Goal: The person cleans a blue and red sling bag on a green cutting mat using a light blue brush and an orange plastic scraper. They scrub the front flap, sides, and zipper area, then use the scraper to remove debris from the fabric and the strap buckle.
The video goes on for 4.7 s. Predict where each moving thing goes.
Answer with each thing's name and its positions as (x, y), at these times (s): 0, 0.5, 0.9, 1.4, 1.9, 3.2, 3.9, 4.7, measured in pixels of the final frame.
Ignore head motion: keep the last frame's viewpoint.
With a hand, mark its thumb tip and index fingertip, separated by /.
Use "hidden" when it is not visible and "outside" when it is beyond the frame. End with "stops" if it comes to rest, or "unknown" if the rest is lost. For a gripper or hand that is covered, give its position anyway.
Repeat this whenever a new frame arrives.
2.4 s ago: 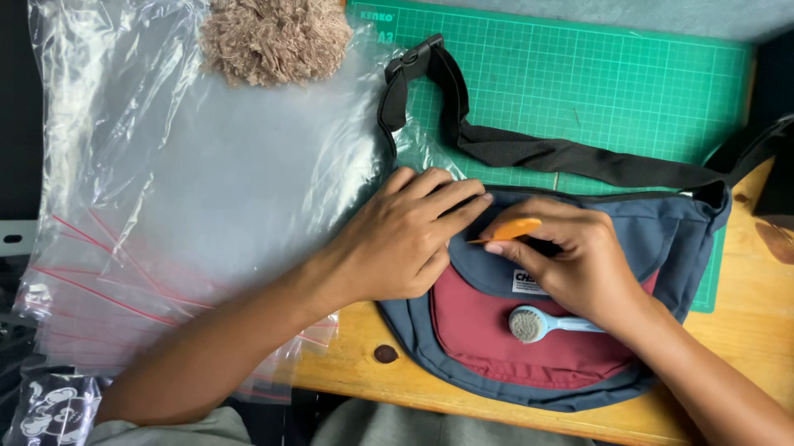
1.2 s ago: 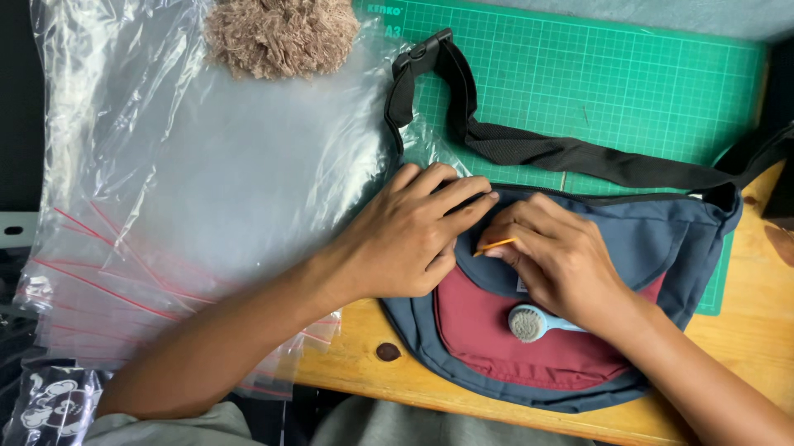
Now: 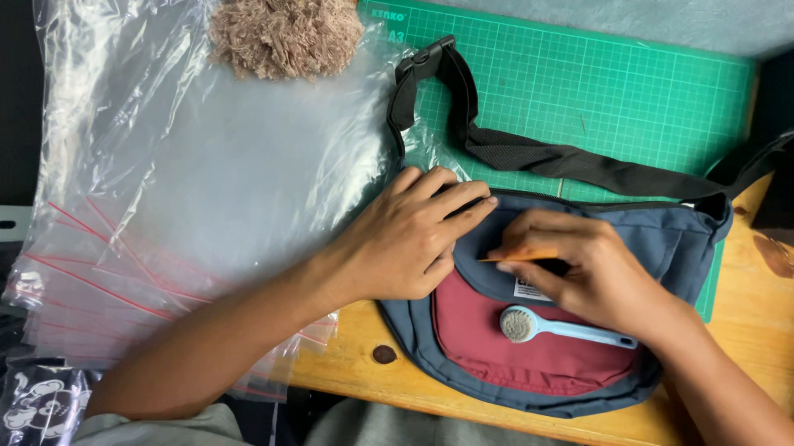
orange plastic scraper: (521, 254) (525, 259) (537, 238) (532, 221) (512, 203) (652, 293) (666, 300) (663, 307)
left hand: (452, 242)/(491, 203) (452, 243)/(491, 201) (452, 241)/(490, 200) (428, 192)/(479, 171) (425, 183)/(474, 167) (481, 265)/(491, 213) stops
right hand: (504, 260)/(491, 254) (491, 268)/(505, 264) (495, 250)/(510, 240) (510, 225)/(500, 218) (487, 214)/(473, 208) (606, 290)/(607, 277) (615, 293)/(616, 288) (620, 292)/(611, 290)

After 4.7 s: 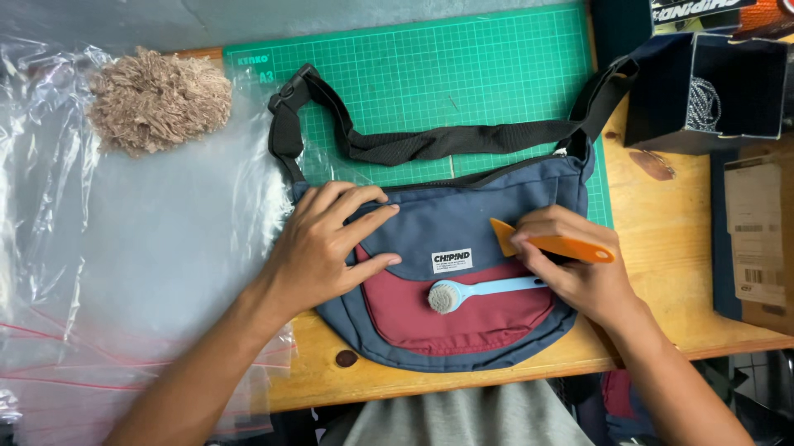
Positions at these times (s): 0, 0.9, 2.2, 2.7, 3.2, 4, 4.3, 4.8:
orange plastic scraper: (552, 245) (524, 191) (553, 77) (537, 67) stops
light blue brush: (478, 290) (478, 290) (478, 290) (476, 238) (403, 179) (459, 210) (355, 207) (338, 206)
blue and red sling bag: (454, 268) (454, 268) (454, 268) (454, 271) (445, 270) (446, 264) (439, 261) (449, 258)
left hand: (400, 255)/(394, 210) (396, 255)/(392, 214) (338, 196)/(356, 180) (321, 194)/(332, 190) (299, 192)/(321, 168) (322, 191)/(315, 196) (310, 184)/(312, 191) (303, 182)/(321, 173)
right hand: (521, 242)/(515, 243) (498, 203)/(505, 204) (563, 105)/(581, 71) (509, 248)/(500, 242) (443, 196)/(417, 183) (491, 210)/(460, 195) (385, 207)/(375, 210) (363, 208)/(354, 208)

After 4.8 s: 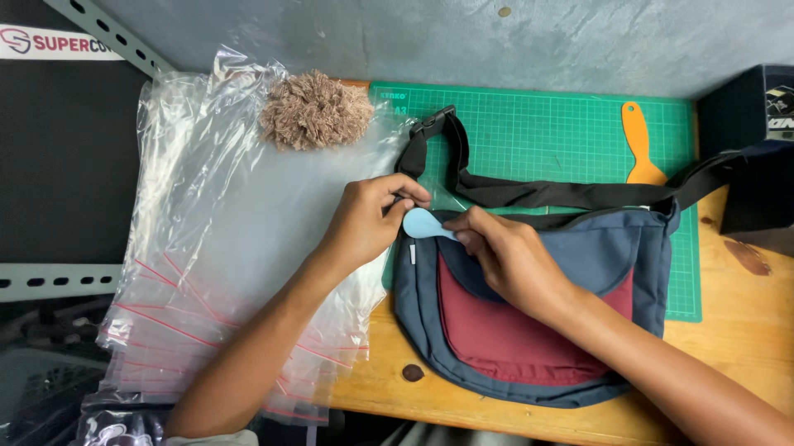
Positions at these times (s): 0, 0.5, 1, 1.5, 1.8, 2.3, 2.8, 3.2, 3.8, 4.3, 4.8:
light blue brush: (439, 229) (574, 237) (630, 235) (564, 293) (632, 242) (660, 218) (643, 273) (601, 254) (527, 288) (541, 281) (501, 234)
left hand: (411, 203)/(430, 198) (434, 209)/(437, 204) (469, 268)/(484, 230) (480, 296)/(483, 231) (473, 294)/(485, 232) (479, 296)/(483, 231) (480, 297)/(483, 231) (480, 299)/(487, 223) (476, 309)/(485, 200) stops
right hand: (461, 236)/(454, 234) (605, 259)/(586, 251) (658, 272)/(635, 253) (615, 322)/(576, 302) (660, 261)/(639, 253) (696, 243)/(667, 231) (680, 296)/(653, 283) (643, 272)/(612, 260) (569, 296)/(533, 288) (577, 290)/(552, 284) (541, 258)/(512, 237)

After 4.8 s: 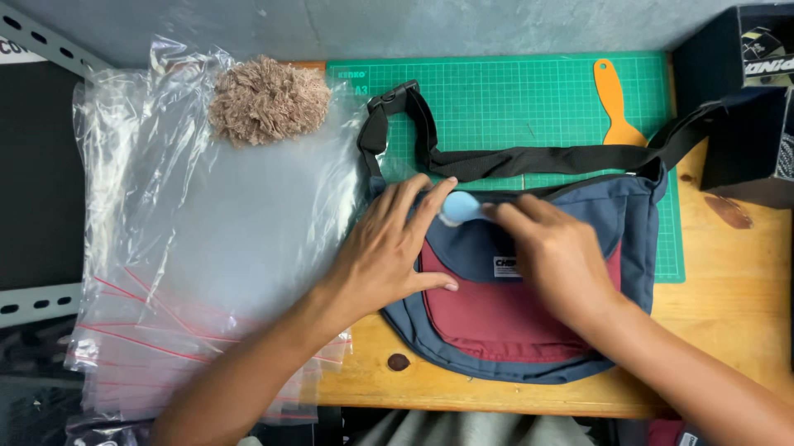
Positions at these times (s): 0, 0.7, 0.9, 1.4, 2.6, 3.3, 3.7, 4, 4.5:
orange plastic scraper: (614, 107) (614, 107) (614, 107) (614, 107) (614, 107) (614, 107) (606, 104) (584, 110) (595, 113)
light blue brush: (476, 211) (476, 268) (596, 271) (493, 278) (654, 250) (529, 245) stops
left hand: (458, 289)/(451, 178) (447, 285)/(446, 198) (454, 292)/(445, 198) (450, 288)/(447, 196) (450, 285)/(450, 258) (448, 283)/(468, 232) (461, 260)/(457, 231) (446, 239)/(448, 197) (447, 244)/(445, 194)
right hand: (520, 231)/(489, 212) (523, 279)/(499, 282) (666, 286)/(619, 265) (547, 284)/(512, 273) (679, 264)/(669, 256) (550, 206)/(550, 200) (605, 125)/(620, 104) (596, 130)/(614, 124) (573, 153)/(579, 140)

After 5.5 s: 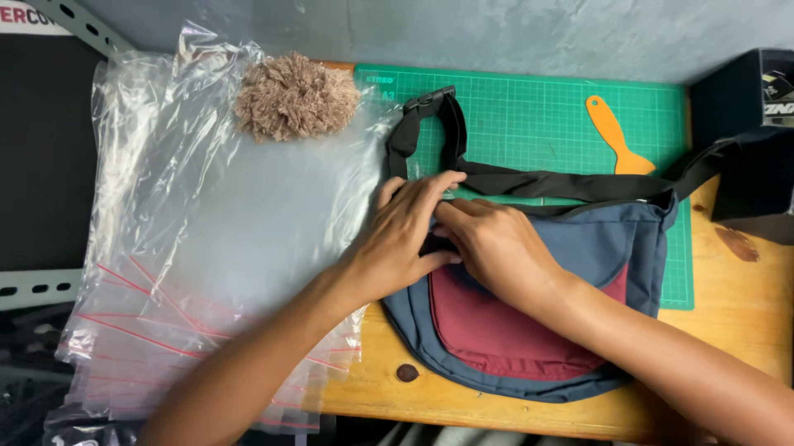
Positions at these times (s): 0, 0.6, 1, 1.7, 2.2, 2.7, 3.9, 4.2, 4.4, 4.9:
light blue brush: hidden (566, 230) (609, 226) (589, 242) (482, 273) (450, 241) (598, 255) (613, 284) (523, 282) (514, 230)
left hand: (457, 263)/(462, 172) (457, 256)/(478, 222) (455, 256)/(482, 222) (462, 255)/(482, 220) (460, 294)/(472, 212) (462, 300)/(468, 174) (457, 291)/(478, 225) (459, 292)/(476, 225) (459, 292)/(479, 222) (433, 243)/(453, 213)
right hand: (452, 233)/(449, 232) (577, 243)/(582, 247) (624, 241)/(624, 246) (600, 251)/(606, 256) (503, 283)/(499, 286) (471, 256)/(465, 256) (615, 268)/(617, 271) (624, 290)/(631, 296) (527, 286)/(544, 294) (520, 234)/(516, 223)

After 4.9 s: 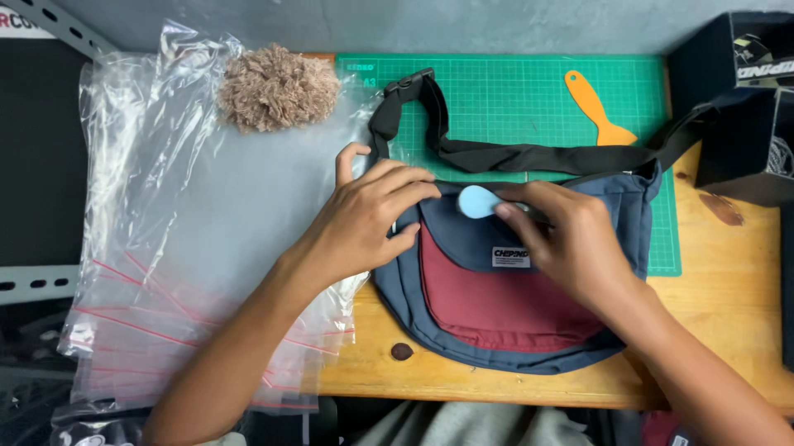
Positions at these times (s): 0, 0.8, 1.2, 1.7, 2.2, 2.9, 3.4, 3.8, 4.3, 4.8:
light blue brush: (495, 204) (530, 209) (537, 156) (560, 91) (668, 84) (657, 225) (646, 264) (481, 279) (355, 323) (653, 213)
blue and red sling bag: (512, 269) (517, 257) (518, 242) (523, 256) (521, 255) (521, 269) stops
left hand: (419, 224)/(437, 193) (454, 280)/(464, 192) (449, 278)/(473, 159) (448, 281)/(445, 166) (445, 280)/(442, 170) (454, 268)/(490, 236) (451, 265)/(487, 237) (517, 196)/(507, 183) (610, 185)/(590, 182) (595, 287)/(603, 218)
right hand: (503, 209)/(499, 200) (538, 218)/(541, 213) (551, 161)/(563, 157) (554, 128)/(559, 86) (664, 96)/(660, 80) (655, 246)/(640, 219) (656, 262)/(646, 251) (486, 288)/(471, 243) (380, 294)/(330, 286) (648, 224)/(651, 209)

